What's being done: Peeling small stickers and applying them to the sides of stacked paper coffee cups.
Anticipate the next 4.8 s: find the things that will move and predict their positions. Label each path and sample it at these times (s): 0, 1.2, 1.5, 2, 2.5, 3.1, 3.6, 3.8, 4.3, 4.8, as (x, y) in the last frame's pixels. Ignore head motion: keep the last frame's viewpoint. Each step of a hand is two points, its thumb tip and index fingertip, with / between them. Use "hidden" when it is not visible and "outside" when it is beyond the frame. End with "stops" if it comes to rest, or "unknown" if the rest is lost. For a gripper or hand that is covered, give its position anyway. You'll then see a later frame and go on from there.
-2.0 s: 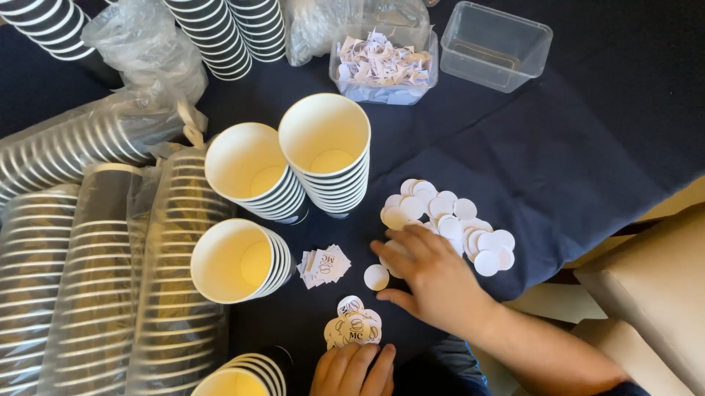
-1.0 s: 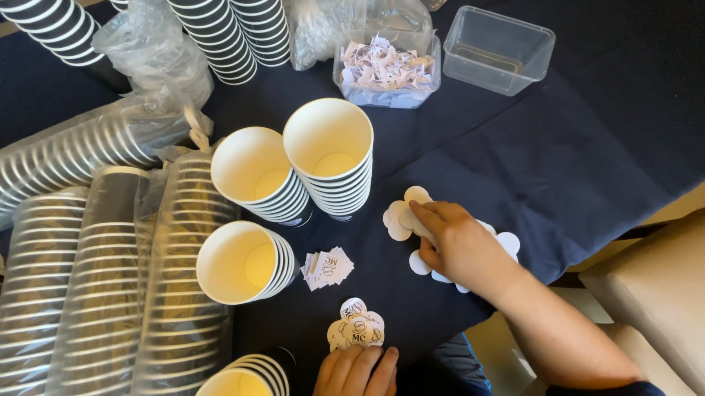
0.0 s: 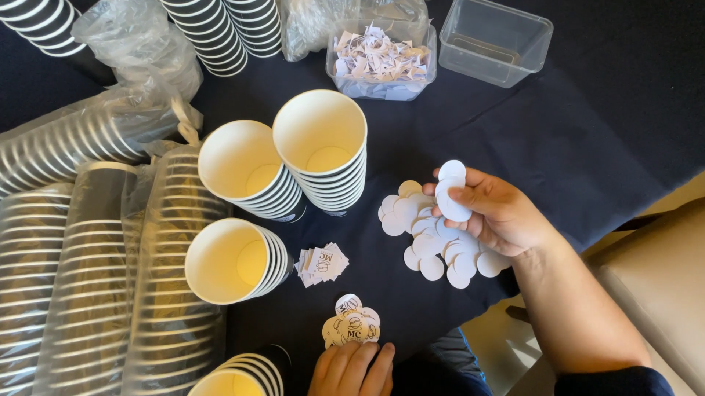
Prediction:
clear plastic tub of paper scraps: (381, 61) (381, 61) (381, 61) (381, 61) (381, 61) (381, 61) (381, 61) (381, 61) (379, 61) (409, 133)
bunch of white paper circles: (452, 191) (390, 329) (383, 319) (392, 314) (387, 311) (388, 330) (407, 333) (418, 225) (404, 98) (436, 181)
left hand: (388, 355)/(391, 347) (381, 329)/(405, 300) (382, 313)/(402, 323) (394, 313)/(403, 312) (380, 310)/(393, 292) (334, 304)/(397, 282) (376, 317)/(393, 288) (394, 354)/(377, 292) (396, 362)/(406, 348) (396, 365)/(410, 349)
right hand: (452, 193)/(435, 179) (413, 345)/(384, 329) (393, 389)/(381, 302) (401, 341)/(388, 286) (404, 311)/(391, 278) (384, 380)/(355, 311) (403, 314)/(389, 303) (416, 219)/(405, 223) (423, 104)/(419, 99) (461, 182)/(447, 173)

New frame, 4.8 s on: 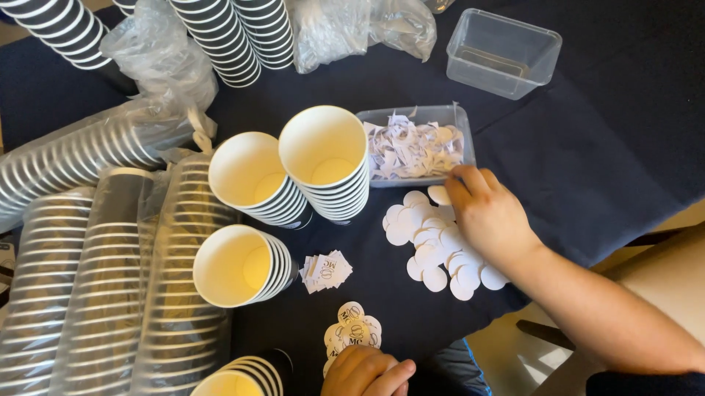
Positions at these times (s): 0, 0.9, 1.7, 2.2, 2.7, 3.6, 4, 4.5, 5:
clear plastic tub of paper scraps: (415, 146) (420, 169) (428, 166) stops
bunch of white paper circles: (443, 194) (425, 165) (436, 163) stops
bunch of white paper circles: hidden hidden hidden (402, 231) (413, 221) (387, 316) (380, 305) (379, 303) (374, 320)
left hand: (397, 376)/(411, 361) (397, 371)/(415, 360) (407, 371)/(422, 363) (413, 378)/(425, 364) (412, 377)/(425, 366) (368, 317)/(371, 302) (371, 311)/(370, 291) (372, 310)/(369, 285) (331, 318)/(355, 293)
right hand: (467, 195)/(453, 185) (412, 180)/(438, 151) (450, 199)/(462, 191) (392, 256)/(387, 226) (426, 220)/(417, 209) (400, 311)/(393, 293) (393, 303)/(388, 275) (397, 297)/(386, 269) (384, 342)/(367, 315)

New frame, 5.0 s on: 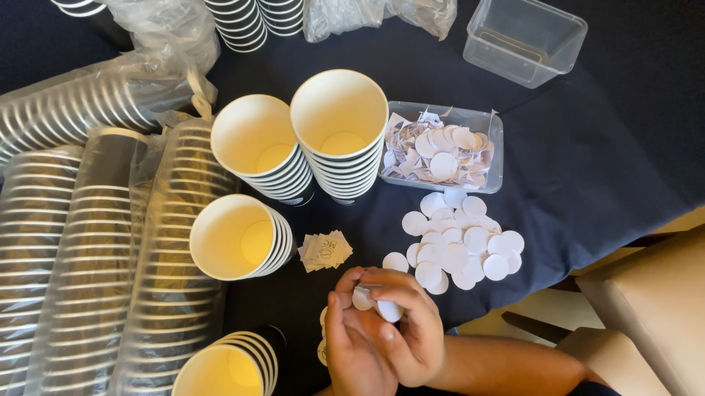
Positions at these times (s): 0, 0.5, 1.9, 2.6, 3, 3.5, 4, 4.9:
bunch of white paper circles: (377, 303) (387, 319) (367, 322) (358, 313) (361, 319) (359, 324) (361, 322) (346, 342)
round MC logo sticker: hidden hidden hidden hidden (370, 304) (368, 303) (371, 303) (370, 270)
single white paper circle: hidden hidden hidden hidden (366, 274) (369, 276) (450, 132) hidden
left hand: (330, 298)/(357, 274) (363, 286)/(382, 308) (364, 314)/(356, 262) (355, 313)/(344, 259) (360, 303)/(350, 260) (357, 304)/(354, 264) (360, 304)/(359, 264) (339, 318)/(347, 284)
right hand: (389, 325)/(372, 296) (414, 337)/(383, 298) (377, 334)/(375, 294) (375, 333)/(366, 284) (380, 293)/(373, 272) (383, 301)/(375, 279) (456, 139)/(459, 132) (370, 276)/(365, 258)

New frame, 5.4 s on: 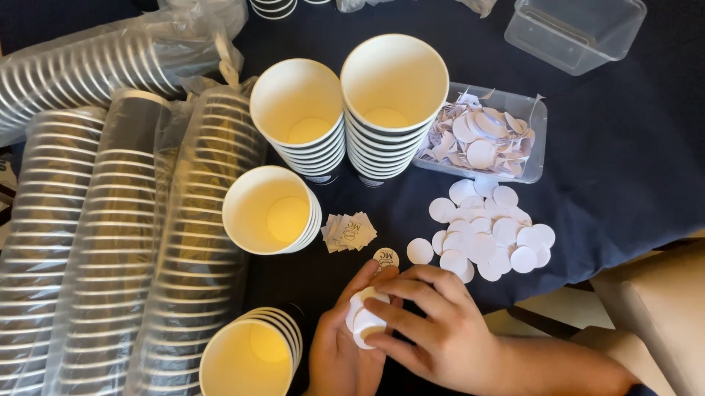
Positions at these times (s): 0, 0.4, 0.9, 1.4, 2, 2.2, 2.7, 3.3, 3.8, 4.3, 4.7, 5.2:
bunch of white paper circles: (368, 317) (382, 310) (380, 314) (372, 313) (380, 308) (381, 315) (392, 350) (393, 348) (456, 274) (497, 120) (497, 130) (497, 130)
left hand: (344, 300)/(373, 263) (382, 306)/(398, 284) (347, 297)/(385, 273) (365, 298)/(370, 264) (346, 288)/(384, 268) (364, 302)/(355, 256) (325, 328)/(361, 263) (320, 337)/(361, 266) (338, 350)/(360, 264) (450, 313)/(454, 286) (484, 280)/(474, 223) (461, 262)/(470, 219)
right hand: (367, 338)/(371, 305) (389, 305)/(377, 261) (408, 330)/(394, 308) (411, 325)/(391, 306) (396, 301)/(384, 285) (385, 318)/(373, 287) (409, 351)/(397, 345) (409, 354)/(403, 345) (459, 264)/(452, 268) (507, 118)/(504, 102) (534, 147)/(544, 129) (507, 233)/(513, 211)

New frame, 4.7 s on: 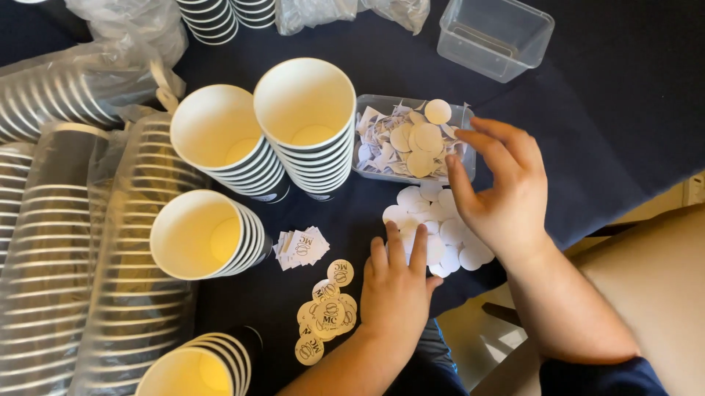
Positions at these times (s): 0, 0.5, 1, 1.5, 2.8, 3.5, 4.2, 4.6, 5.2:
clear plastic tub of paper scraps: (414, 140) (414, 140) (414, 140) (414, 140) (414, 140) (414, 140) (414, 140) (440, 152) (415, 130)
bunch of white paper circles: hidden (406, 238) (406, 244) (381, 277) (359, 303) (346, 316) (424, 134) stops
left hand: (438, 280)/(421, 227) (415, 265)/(417, 223) (402, 260)/(409, 236) (389, 283)/(389, 279) (350, 321)/(346, 301) (348, 319)/(315, 296) (357, 326)/(353, 312) (367, 329)/(369, 324) (367, 329)/(370, 323)
right hand: (455, 152)/(461, 134) (444, 234)/(447, 212) (447, 239)/(447, 221) (400, 281)/(398, 274) (374, 303)/(369, 295) (364, 322)/(351, 307) (453, 158)/(464, 143) (457, 238)/(467, 183) (476, 293)/(481, 200)

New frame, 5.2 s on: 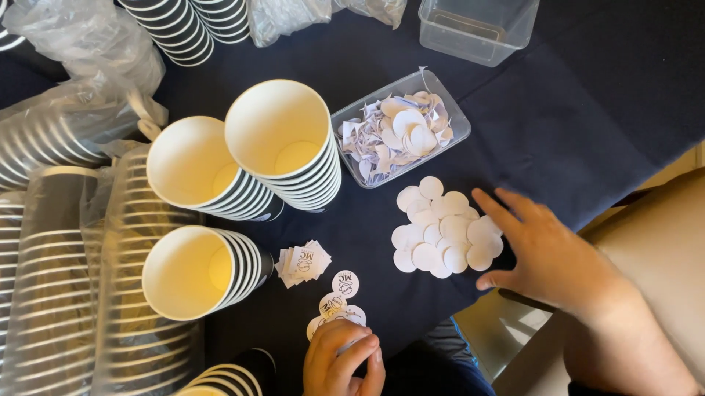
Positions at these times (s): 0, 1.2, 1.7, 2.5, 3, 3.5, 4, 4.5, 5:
bunch of white paper circles: (468, 239) (439, 211) (373, 312) (362, 308) (356, 307) (353, 310) (354, 349) outside (348, 387)
left hand: (372, 341)/(374, 337) (369, 344)/(373, 327) (344, 321)/(352, 304) (346, 322)/(340, 298) (349, 321)/(338, 291) (346, 323)/(336, 295) (324, 336)/(336, 338) outside/(344, 385) (342, 363)/(337, 356)
right hand: (484, 289)/(478, 193) (441, 219)/(431, 218) (371, 323)/(367, 316) (361, 321)/(365, 302) (360, 311)/(358, 293) (366, 319)/(356, 288) (366, 345)/(355, 331) outside/(360, 382) (355, 392)/(338, 371)

